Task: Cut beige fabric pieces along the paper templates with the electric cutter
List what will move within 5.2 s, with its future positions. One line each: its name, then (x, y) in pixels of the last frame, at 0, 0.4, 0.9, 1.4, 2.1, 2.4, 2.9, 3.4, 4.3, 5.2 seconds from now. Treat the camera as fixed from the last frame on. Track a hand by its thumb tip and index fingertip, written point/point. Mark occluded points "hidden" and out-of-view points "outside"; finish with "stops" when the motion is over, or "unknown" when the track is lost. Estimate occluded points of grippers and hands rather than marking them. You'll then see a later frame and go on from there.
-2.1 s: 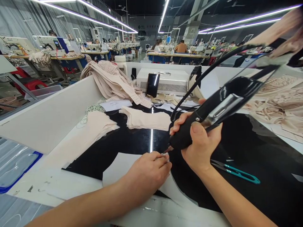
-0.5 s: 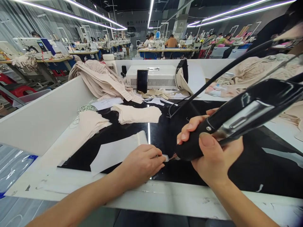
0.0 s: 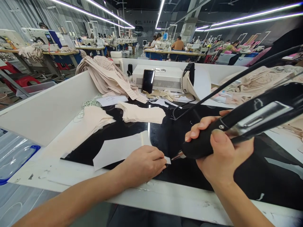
black electric cutter: (246, 120) (242, 117) (240, 118) (241, 123) (245, 127) (244, 126) (218, 116) (233, 117) (230, 123) (239, 126)
left hand: (165, 164)/(162, 165) (165, 165)/(161, 167) (166, 165)/(161, 167) (164, 163)/(161, 166) (159, 166)/(161, 166) (160, 168)/(161, 167) (160, 168)/(161, 168) (160, 167)/(162, 167) (159, 166)/(160, 167) (157, 166)/(160, 167)
right hand: (203, 127)/(218, 117) (201, 125)/(217, 116) (199, 124)/(216, 116) (200, 130)/(214, 119) (204, 133)/(221, 120) (204, 129)/(222, 119) (184, 121)/(200, 116) (194, 123)/(210, 117) (190, 129)/(207, 119) (197, 131)/(214, 122)

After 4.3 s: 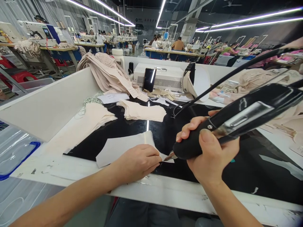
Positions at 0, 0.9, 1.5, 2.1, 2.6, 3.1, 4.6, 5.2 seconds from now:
black electric cutter: (233, 120) (240, 123) (230, 109) (219, 108) (207, 108) (203, 114) (214, 115) (231, 123)
pale beige fabric piece: (129, 144) (129, 144) (140, 149) (138, 162) (137, 163) (136, 163) (133, 158) (135, 161)
left hand: (160, 163)/(161, 163) (158, 162)/(160, 164) (142, 150)/(145, 154) (154, 157)/(165, 144) (152, 161)/(159, 147) (152, 161)/(162, 145) (136, 141)/(146, 145) (143, 141)/(147, 143)
right hand: (194, 125)/(209, 116) (201, 127)/(216, 120) (200, 110)/(211, 111) (189, 108)/(199, 110) (177, 111)/(192, 111) (175, 116)/(186, 115) (185, 120)/(193, 116) (195, 126)/(206, 117)

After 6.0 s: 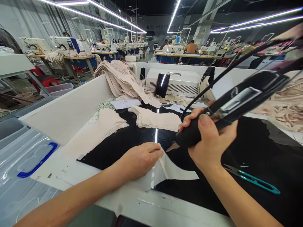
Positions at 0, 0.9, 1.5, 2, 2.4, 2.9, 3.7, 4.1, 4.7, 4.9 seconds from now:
black electric cutter: (230, 107) (217, 106) (227, 113) (250, 117) (256, 120) (242, 122) (294, 139) (298, 144) (284, 136) (279, 136)
pale beige fabric piece: (154, 175) (151, 177) (149, 173) (147, 173) (145, 175) (144, 176) (145, 169) stops
left hand: (157, 156)/(161, 156) (155, 156)/(161, 156) (152, 155)/(161, 154) (156, 155)/(162, 154) (161, 162)/(163, 165) (160, 164)/(165, 165) (169, 168)/(169, 170) (164, 170)/(168, 174) (162, 170)/(170, 172) (163, 171)/(171, 171)
right hand: (195, 113)/(208, 112) (185, 112)/(197, 109) (194, 117)/(203, 114) (206, 117)/(216, 115) (207, 121)/(215, 118) (198, 123)/(206, 123) (225, 134)/(241, 130) (221, 135)/(242, 132) (222, 134)/(227, 129) (221, 135)/(228, 130)

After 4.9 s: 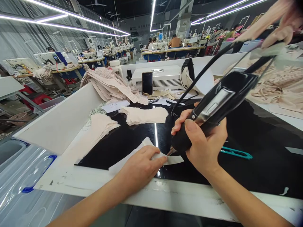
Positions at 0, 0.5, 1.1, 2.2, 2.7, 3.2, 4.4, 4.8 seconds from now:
black electric cutter: (214, 109) (205, 108) (195, 107) (223, 97) stops
pale beige fabric piece: (140, 163) (140, 162) (139, 161) (151, 171) (154, 162) (146, 125) (141, 116) (143, 116)
left hand: (157, 161)/(165, 160) (159, 162)/(166, 159) (161, 161)/(165, 158) (169, 137)/(157, 129) (161, 142)/(153, 144) (144, 106)/(135, 119) (131, 111)/(127, 110) (109, 119)/(105, 116)
right hand: (182, 117)/(194, 113) (175, 113)/(190, 111) (170, 112)/(184, 111) (165, 152)/(164, 162) (147, 135)/(148, 136) (151, 117)/(152, 116) (156, 118)/(153, 117) (149, 127)/(147, 128)

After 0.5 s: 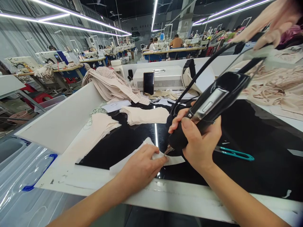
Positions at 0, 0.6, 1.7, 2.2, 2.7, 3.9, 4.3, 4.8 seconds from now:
black electric cutter: (209, 109) (199, 107) (226, 98) stops
pale beige fabric piece: (141, 162) (140, 161) (153, 171) (156, 162) (148, 125) (142, 116) stops
left hand: (160, 162)/(167, 159) (162, 161)/(166, 159) (171, 137)/(159, 130) (163, 142)/(154, 144) (145, 106)/(136, 119) (132, 111)/(128, 110) (110, 118)/(106, 115) (107, 115)/(107, 119)
right hand: (177, 113)/(192, 111) (172, 112)/(186, 111) (166, 153)/(165, 162) (148, 135)/(149, 136) (152, 117)/(152, 116) (157, 118)/(154, 118) (150, 128)/(147, 128) (137, 142)/(140, 139)

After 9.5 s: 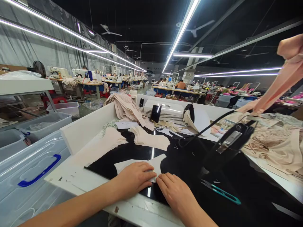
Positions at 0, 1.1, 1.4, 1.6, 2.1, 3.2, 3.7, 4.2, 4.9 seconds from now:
black electric cutter: (230, 144) (217, 144) (213, 155) (211, 158) (197, 155) (189, 155) (192, 155) (190, 154) (189, 154)
left hand: (152, 185)/(157, 177) (159, 191)/(156, 191) (164, 194)/(158, 196) (164, 191)/(158, 195) (165, 193)/(162, 196) (163, 195)/(163, 193) stops

